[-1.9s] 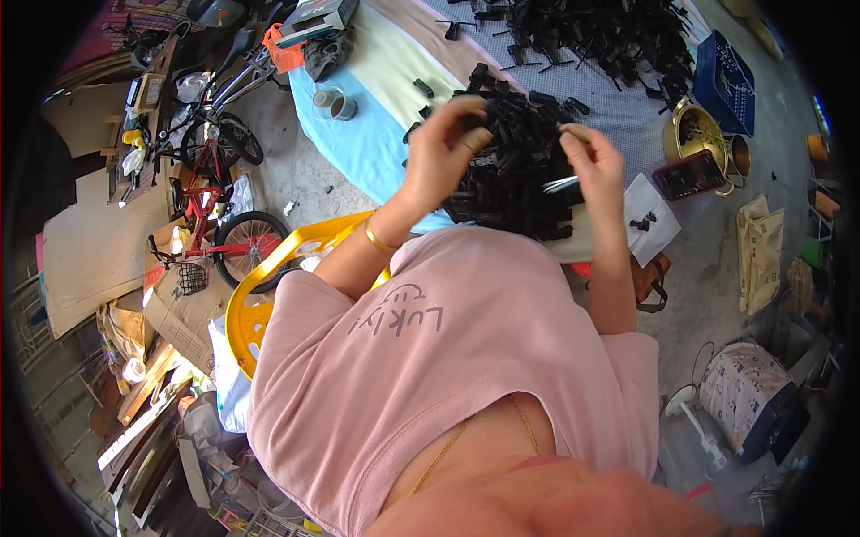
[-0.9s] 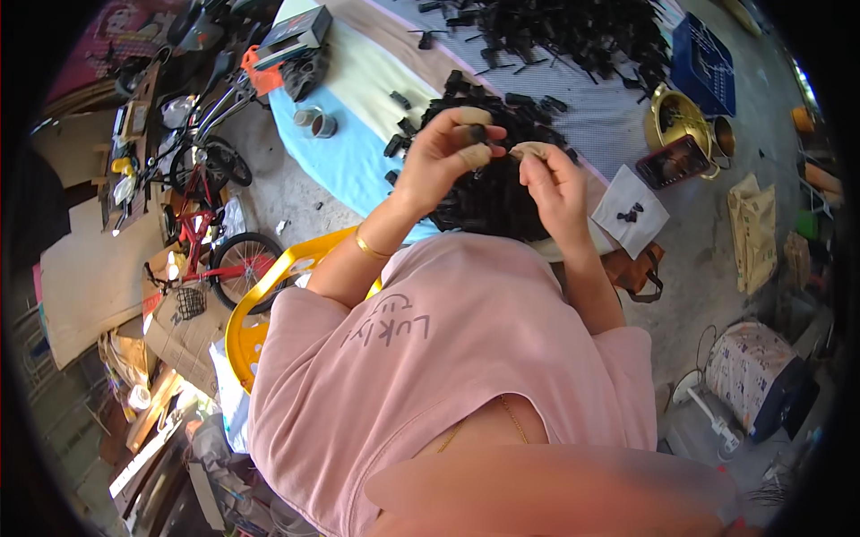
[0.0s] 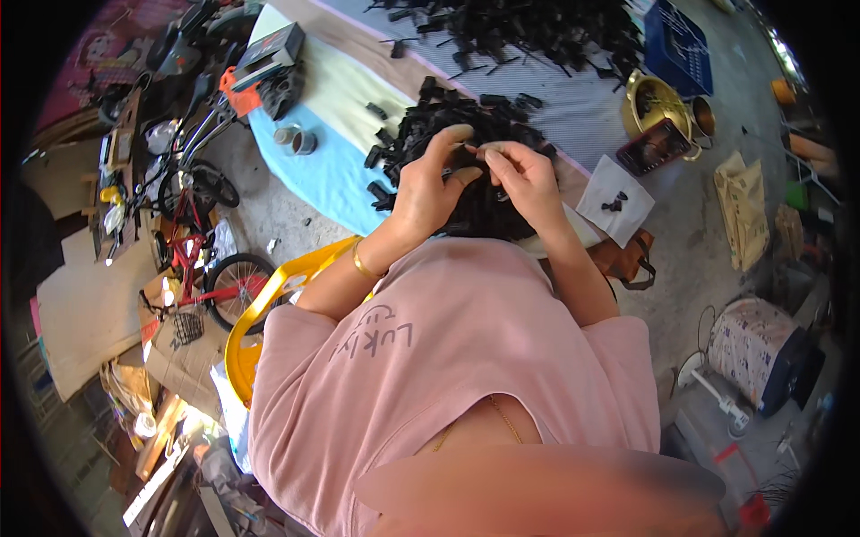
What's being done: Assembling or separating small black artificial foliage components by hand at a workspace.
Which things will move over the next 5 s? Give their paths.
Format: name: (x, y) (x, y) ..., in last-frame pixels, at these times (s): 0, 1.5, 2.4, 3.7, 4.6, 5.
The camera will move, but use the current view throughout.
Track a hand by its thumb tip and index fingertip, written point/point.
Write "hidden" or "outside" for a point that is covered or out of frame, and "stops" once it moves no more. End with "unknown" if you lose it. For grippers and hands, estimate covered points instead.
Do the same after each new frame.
small black plastic piece: hidden hidden hidden (470, 139) (464, 158) (467, 151)
left hand: (474, 169)/(468, 137) (480, 176)/(472, 152) (448, 158)/(441, 125) (478, 158)/(469, 115) (465, 164)/(466, 140) (455, 144)/(469, 123)
right hand: (485, 160)/(477, 158) (490, 167)/(487, 170) (490, 86)/(490, 72) (503, 149)/(491, 148) (476, 159)/(470, 161) (492, 179)/(500, 173)

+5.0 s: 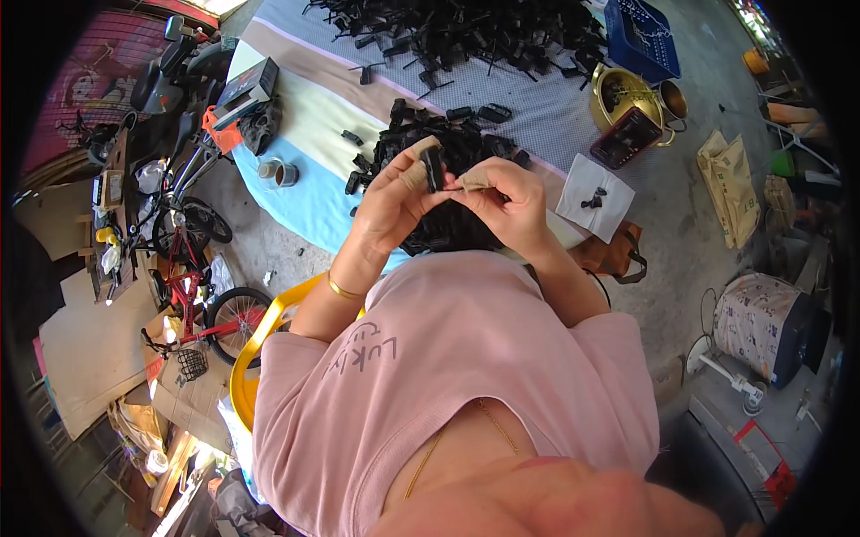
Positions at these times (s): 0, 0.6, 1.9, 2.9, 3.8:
small black plastic piece: (429, 79) (429, 79) (439, 86) (426, 155) (437, 175)
left hand: (420, 163)/(432, 141) (449, 194)/(446, 163) (429, 182)/(418, 146) (437, 175)/(429, 138) (445, 179)/(437, 157)
right hand: (457, 191)/(464, 185) (458, 179)/(452, 181) (451, 92)/(453, 88) (466, 189)/(464, 181) (458, 180)/(455, 187)

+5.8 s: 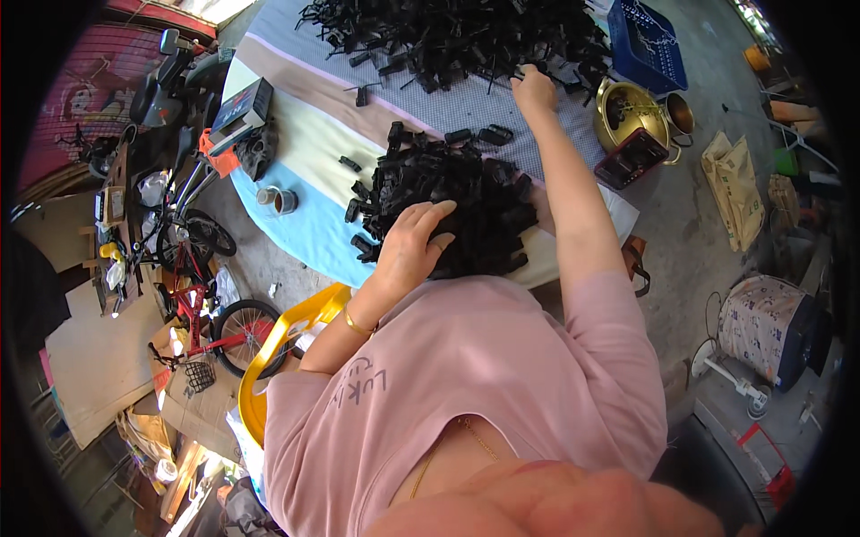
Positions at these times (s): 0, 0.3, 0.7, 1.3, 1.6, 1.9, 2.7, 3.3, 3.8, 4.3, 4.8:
small black plastic piece: hidden hidden hidden (447, 239) (452, 225) (438, 208) (424, 197) (451, 216) (446, 215) hidden hidden
bundle of thin silvery sticks: (516, 79) (525, 72) (499, 90) hidden hidden hidden hidden hidden hidden hidden hidden
left hand: (448, 236)/(451, 206) (445, 232)/(447, 205) (438, 234)/(440, 209) (445, 251)/(448, 220) (453, 240)/(438, 229) (445, 225)/(434, 196) (408, 186)/(423, 164) (463, 233)/(461, 198) (456, 227)/(451, 204) (442, 212)/(443, 186) (428, 220)/(441, 194)
right hand: (514, 78)/(528, 68) (522, 73)/(535, 62) (506, 92)/(511, 89) (460, 241)/(448, 226) (461, 234)/(447, 210) (461, 214)/(455, 212) (469, 221)/(475, 208) (470, 216)/(466, 212) (465, 220)/(456, 224) (488, 142)/(482, 139) (562, 88)/(566, 85)

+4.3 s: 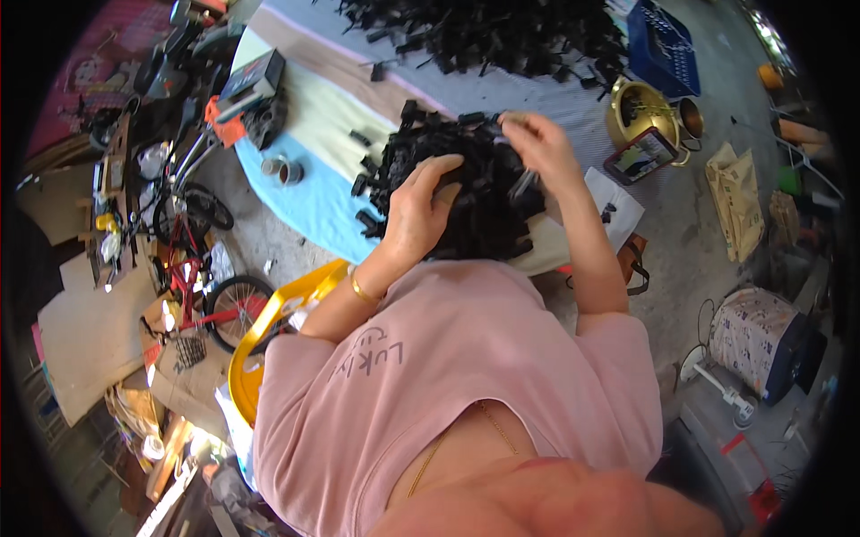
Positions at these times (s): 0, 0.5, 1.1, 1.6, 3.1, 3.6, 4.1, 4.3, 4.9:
small black plastic piece: hidden hidden (474, 146) (450, 203) (439, 202) (480, 217) (463, 226) (467, 212) (458, 195)
bundle of thin silvery sticks: hidden hidden hidden hidden hidden (503, 229) (490, 229) (485, 229) hidden
left hand: (458, 191)/(462, 164) (443, 198)/(458, 173) (471, 197)/(462, 127) (468, 231)/(469, 182) (456, 208)/(455, 187) (461, 265)/(466, 186) (467, 234)/(464, 222) (468, 228)/(464, 214) (461, 209)/(455, 185)
right hand: (508, 127)/(501, 124) (579, 84)/(583, 82) (479, 156)/(478, 136) (462, 205)/(451, 188) (460, 199)/(451, 202) (489, 207)/(487, 192) (472, 224)/(473, 211) (477, 212)/(473, 198) (476, 200)/(471, 200)

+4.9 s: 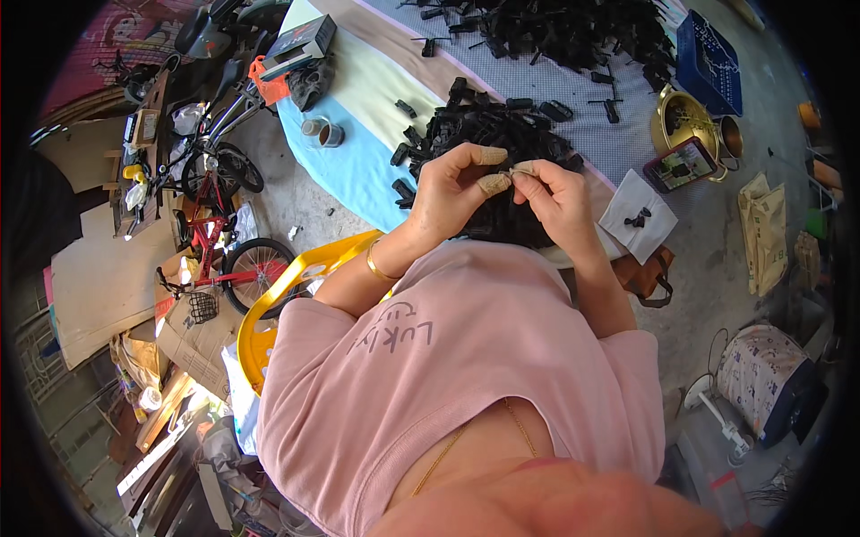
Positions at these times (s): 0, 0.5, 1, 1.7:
small black plastic piece: (611, 111) (611, 111) (614, 102) (498, 184)
left hand: (501, 183)/(498, 159) (494, 167)/(494, 139) (490, 166)/(489, 146) (492, 175)/(512, 161)
right hand: (518, 175)/(512, 175) (545, 124)/(548, 122) (612, 112)/(619, 111) (517, 181)/(500, 159)

